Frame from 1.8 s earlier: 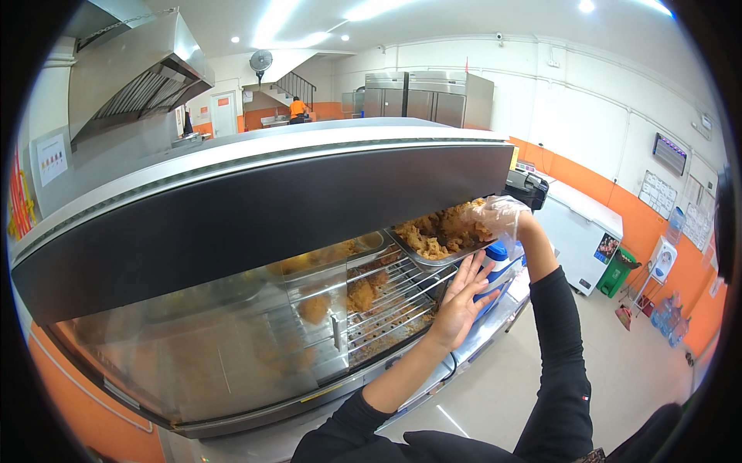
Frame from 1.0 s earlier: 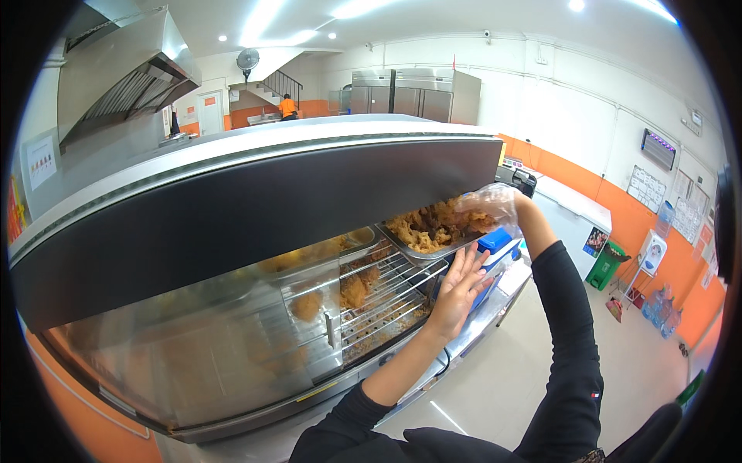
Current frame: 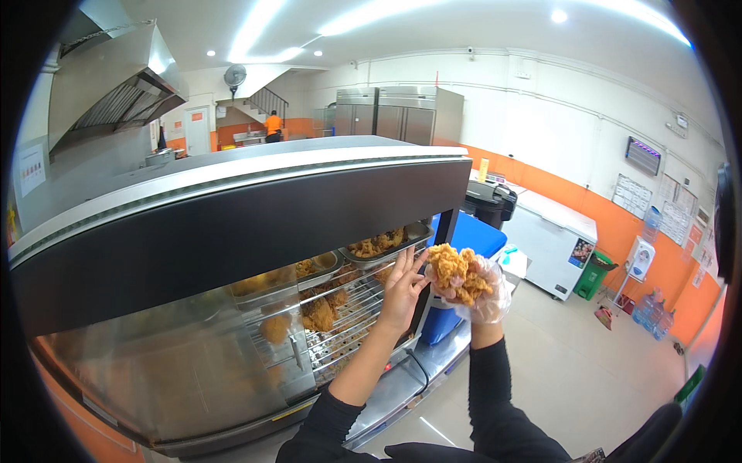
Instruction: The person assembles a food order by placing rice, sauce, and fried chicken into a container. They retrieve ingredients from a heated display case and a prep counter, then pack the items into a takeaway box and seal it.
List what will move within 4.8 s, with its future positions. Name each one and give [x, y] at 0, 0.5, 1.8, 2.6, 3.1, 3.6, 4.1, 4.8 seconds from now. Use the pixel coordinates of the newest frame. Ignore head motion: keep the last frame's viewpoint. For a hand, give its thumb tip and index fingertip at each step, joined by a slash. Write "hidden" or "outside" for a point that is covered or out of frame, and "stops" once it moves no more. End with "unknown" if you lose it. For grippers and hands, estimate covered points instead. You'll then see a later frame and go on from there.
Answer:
metal tray of fried chicken pieces: [386, 245] [367, 242] stops
handful of fried chicken pieces: [457, 274] [337, 373] hidden hidden hidden hidden hidden hidden
left hand: [419, 274]/[406, 246] [327, 387]/[338, 367] unknown
right hand: [481, 262]/[459, 259] [359, 378]/[344, 350] unknown

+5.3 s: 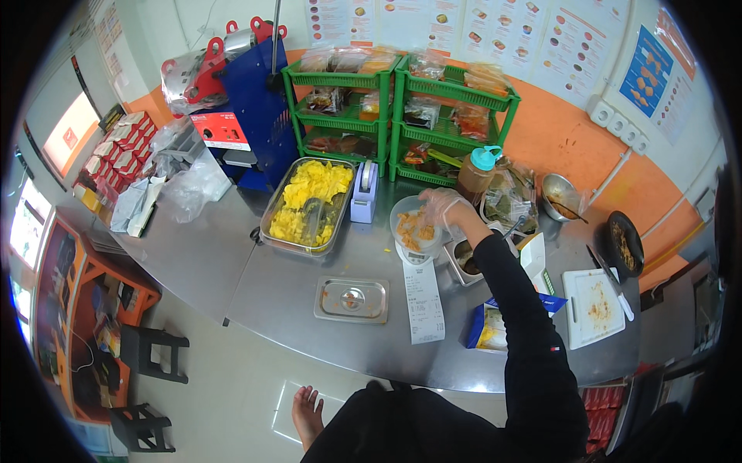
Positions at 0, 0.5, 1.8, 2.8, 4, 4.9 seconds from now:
left hand: [294, 396]/[303, 388] [294, 392]/[300, 383] outside outside unknown

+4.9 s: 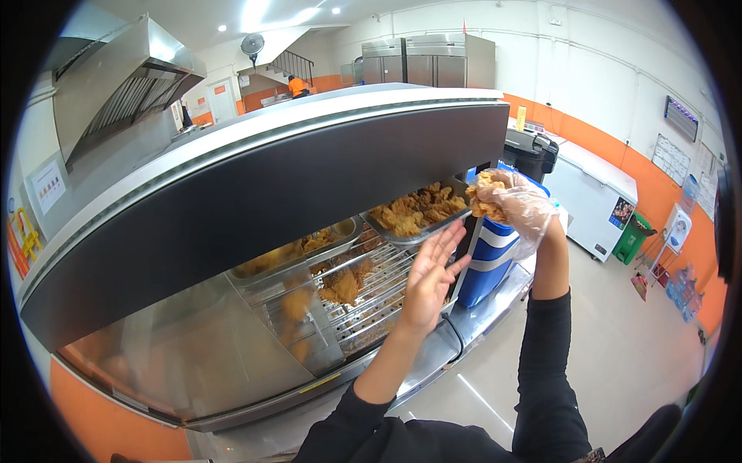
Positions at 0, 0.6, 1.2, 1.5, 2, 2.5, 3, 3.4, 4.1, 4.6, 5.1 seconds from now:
metal tray of fried chicken pieces: [417, 215] [392, 201] stops
handful of fried chicken pieces: [488, 197] [386, 417] hidden hidden hidden hidden hidden hidden hidden hidden [421, 453]
left hand: [449, 274]/[452, 225] [422, 428]/[421, 412] unknown
right hand: [478, 188]/[479, 182] [391, 415]/[364, 400] unknown

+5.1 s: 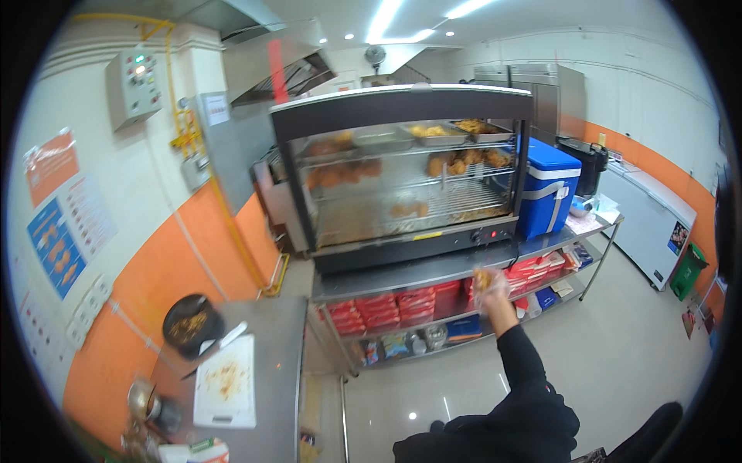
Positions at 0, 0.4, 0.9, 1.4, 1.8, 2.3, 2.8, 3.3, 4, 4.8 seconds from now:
handful of fried chicken pieces: [482, 280] [510, 147] [497, 135] hidden hidden hidden hidden hidden hidden hidden
sliding glass door: [377, 191] [377, 191] [386, 194] [438, 188] [463, 178] [422, 186] hidden hidden hidden hidden
small white and orange takeaway box: [197, 453] [197, 453] [197, 453] [197, 453] [197, 453] [197, 453] [197, 453] [197, 453] [197, 453] [207, 438]
left hand: [280, 449]/[274, 442] [399, 296]/[394, 289] [474, 190]/[446, 173] [510, 194]/[490, 171] [522, 193]/[511, 169] [476, 302]/[474, 300] outside outside outside [172, 434]/[175, 433]
right hand: [487, 267]/[482, 267] [522, 139]/[518, 137] [514, 114]/[502, 108] [531, 129]/[513, 125] [560, 158]/[550, 146] [470, 209]/[463, 206] [235, 406]/[249, 414] outside outside [182, 392]/[170, 379]

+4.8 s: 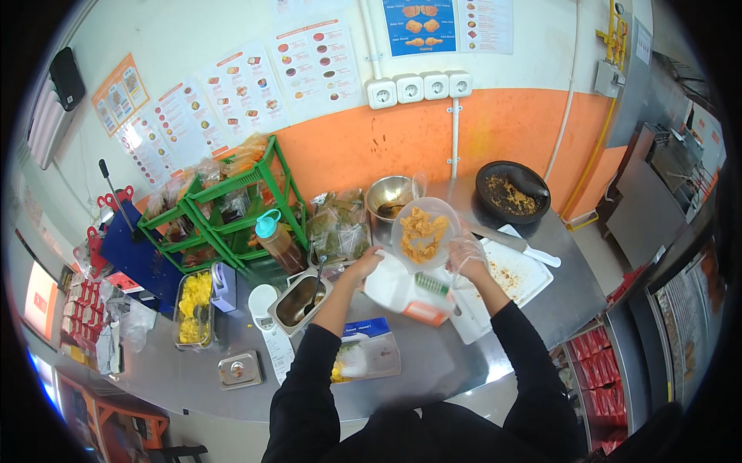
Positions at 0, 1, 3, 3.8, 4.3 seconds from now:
clear plastic bowl: [425, 233] [420, 196] [482, 259] stops
small white and orange takeaway box: [406, 287] [394, 255] [443, 351] [447, 341] [452, 372]
left hand: [381, 253]/[382, 249] [353, 252]/[376, 249] [507, 296]/[484, 269] [425, 276]/[413, 272] [483, 403]/[488, 391]
right hand: [448, 247]/[449, 224] [458, 216]/[471, 189] [499, 310]/[488, 279] [490, 313]/[466, 301] [508, 380]/[485, 376]

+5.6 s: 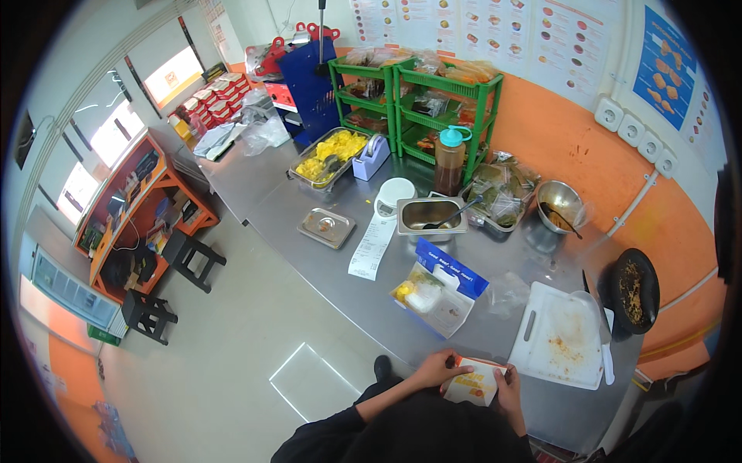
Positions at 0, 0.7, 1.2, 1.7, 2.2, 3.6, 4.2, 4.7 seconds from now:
small white and orange takeaway box: [473, 382] [476, 378] [471, 377] [473, 374] [473, 375] [469, 380] [475, 380] [480, 365]
right hand: [495, 372]/[500, 366] [503, 370]/[500, 361] [496, 367]/[497, 360] [501, 368]/[500, 362] [496, 365]/[494, 361] [478, 356]/[480, 354] [467, 357]/[477, 357] [490, 338]/[499, 343]

